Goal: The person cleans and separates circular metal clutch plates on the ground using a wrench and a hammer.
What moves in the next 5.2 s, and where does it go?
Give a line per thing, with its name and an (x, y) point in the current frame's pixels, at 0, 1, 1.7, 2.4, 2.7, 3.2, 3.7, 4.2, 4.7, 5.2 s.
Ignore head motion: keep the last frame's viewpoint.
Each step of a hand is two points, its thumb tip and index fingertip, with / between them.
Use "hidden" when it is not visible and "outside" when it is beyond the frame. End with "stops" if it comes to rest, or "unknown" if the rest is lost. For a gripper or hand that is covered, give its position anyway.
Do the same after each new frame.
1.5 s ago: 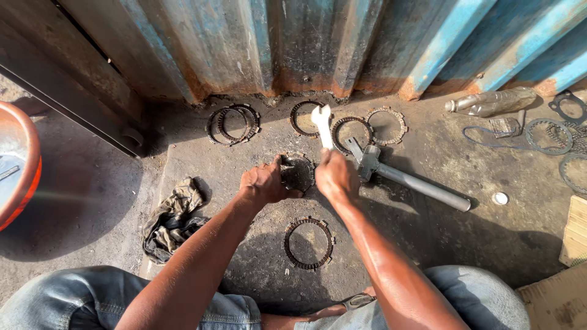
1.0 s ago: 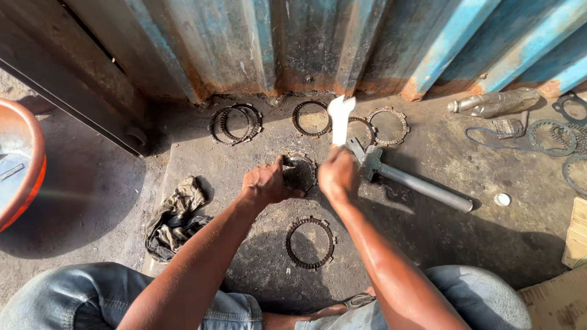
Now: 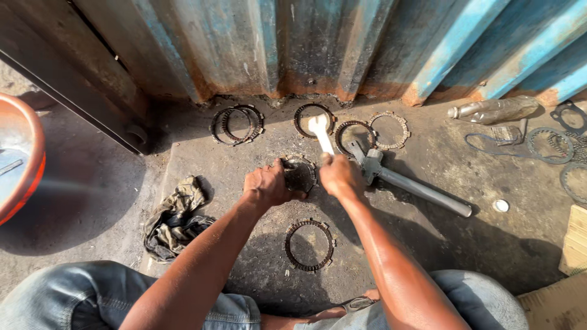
silver open-end wrench: (325, 140) (309, 142) (311, 137) (317, 153) (307, 166) (315, 135) (321, 134) (308, 163) (324, 120) (308, 150)
left hand: (305, 199)/(272, 168) (293, 200)/(272, 183) (296, 199)/(269, 189) (298, 200)/(268, 188) (300, 199)/(271, 184) (297, 197)/(269, 190) (296, 197)/(270, 188) (298, 195)/(272, 185) (298, 195)/(270, 187) (290, 190)/(271, 190)
right hand: (323, 162)/(323, 175) (314, 169)/(311, 181) (318, 168)/(322, 180) (323, 175)/(327, 186) (321, 189)/(324, 189) (319, 168)/(324, 168) (320, 167)/(321, 167) (319, 184)/(322, 171) (324, 162)/(326, 167) (315, 172)/(319, 176)

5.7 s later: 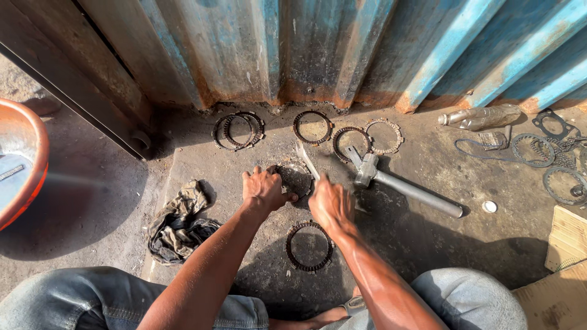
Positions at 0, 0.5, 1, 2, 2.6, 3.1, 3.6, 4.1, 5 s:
silver open-end wrench: (310, 165) (318, 128) (308, 171) (311, 147) (302, 144) (303, 164) (299, 132) (301, 166) (312, 144)
right hand: (320, 184)/(321, 183) (323, 171)/(324, 165) (322, 177)/(325, 177) (330, 161)/(333, 163) (323, 161)/(323, 161) (319, 177)/(324, 185) (311, 160)/(317, 169) (309, 167)/(319, 180) (320, 166)/(330, 180)

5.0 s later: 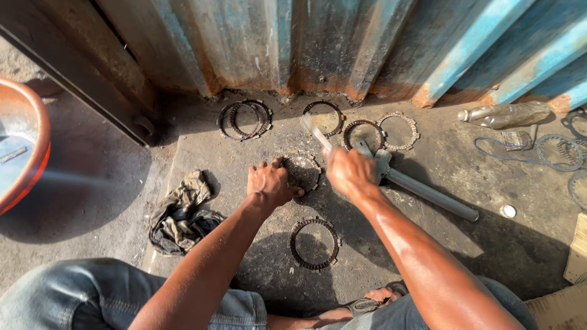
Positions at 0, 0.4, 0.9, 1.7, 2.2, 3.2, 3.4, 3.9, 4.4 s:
silver open-end wrench: (320, 137) (309, 148) (332, 119) (328, 171) (329, 176) (332, 140) (336, 167) (334, 137) (326, 170)
left hand: (303, 194)/(280, 180) (301, 193)/(281, 180) (305, 189)/(280, 181) (299, 191)/(279, 159) (307, 192)/(286, 151) (312, 189)/(290, 155) stops
right hand: (327, 160)/(338, 176) (316, 166)/(325, 180) (335, 141)/(341, 154) (346, 183)/(344, 188) (340, 185)/(349, 194) (346, 162)/(351, 174) (350, 172)/(361, 185) (348, 160)/(350, 168) (341, 165)/(347, 179)

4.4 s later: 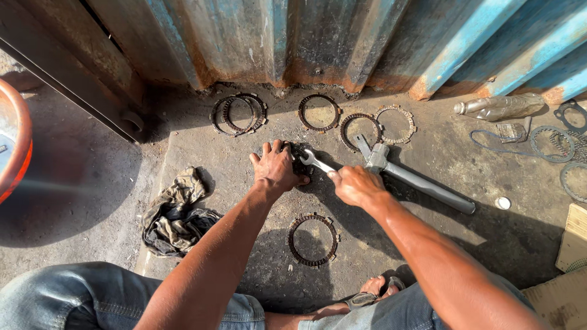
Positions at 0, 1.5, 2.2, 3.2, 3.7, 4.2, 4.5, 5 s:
silver open-end wrench: (321, 166) (320, 142) (326, 142) (312, 156) (341, 123) (321, 168) (341, 131) (334, 169)
left hand: (308, 185)/(286, 155) (307, 184)/(286, 156) (307, 185)/(285, 160) (306, 184)/(286, 153) (304, 182)/(285, 153) (304, 183)/(285, 152) (299, 171)/(264, 155) (284, 182)/(270, 153)
right hand: (337, 160)/(343, 174) (335, 162)/(341, 176) (340, 161)/(345, 174) (328, 164)/(337, 176) (344, 150)/(344, 169) (338, 166)/(343, 173) (356, 152)/(357, 165) (346, 179)/(349, 183)

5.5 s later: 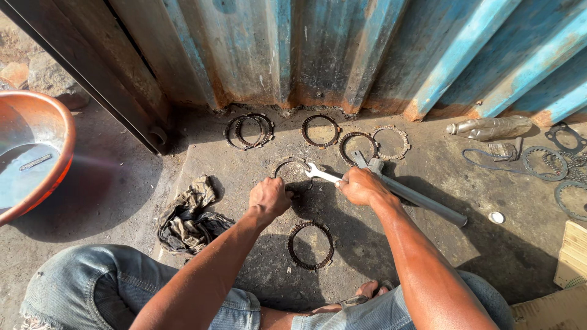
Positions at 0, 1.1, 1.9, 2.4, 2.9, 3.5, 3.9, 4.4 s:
silver open-end wrench: (327, 177) (330, 144) (324, 168) (315, 163) (322, 137) (308, 163) (312, 151) (313, 130)
left hand: (291, 196)/(277, 198) (293, 191)/(284, 158) stops
right hand: (339, 185)/(344, 189) (341, 168)/(344, 174) (343, 172)/(342, 167) (331, 173)/(330, 173) (332, 165)/(331, 159) (327, 172)/(325, 169) (328, 168)/(323, 153) (326, 164)/(326, 149)

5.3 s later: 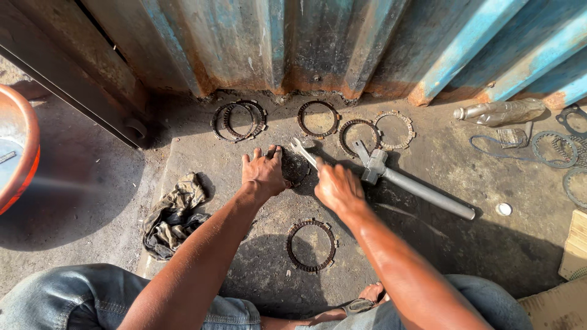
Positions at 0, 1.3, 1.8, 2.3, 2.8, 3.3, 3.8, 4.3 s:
silver open-end wrench: (307, 156) (302, 143) (321, 122) (303, 157) (312, 141) (325, 119) (297, 158) (310, 136)
right hand: (326, 163)/(323, 143) (329, 161)/(322, 151) (326, 160)/(323, 151) (321, 166)/(316, 158) (325, 161)/(325, 156) (325, 158)/(322, 158) (321, 167)/(318, 161) (325, 158)/(322, 159)

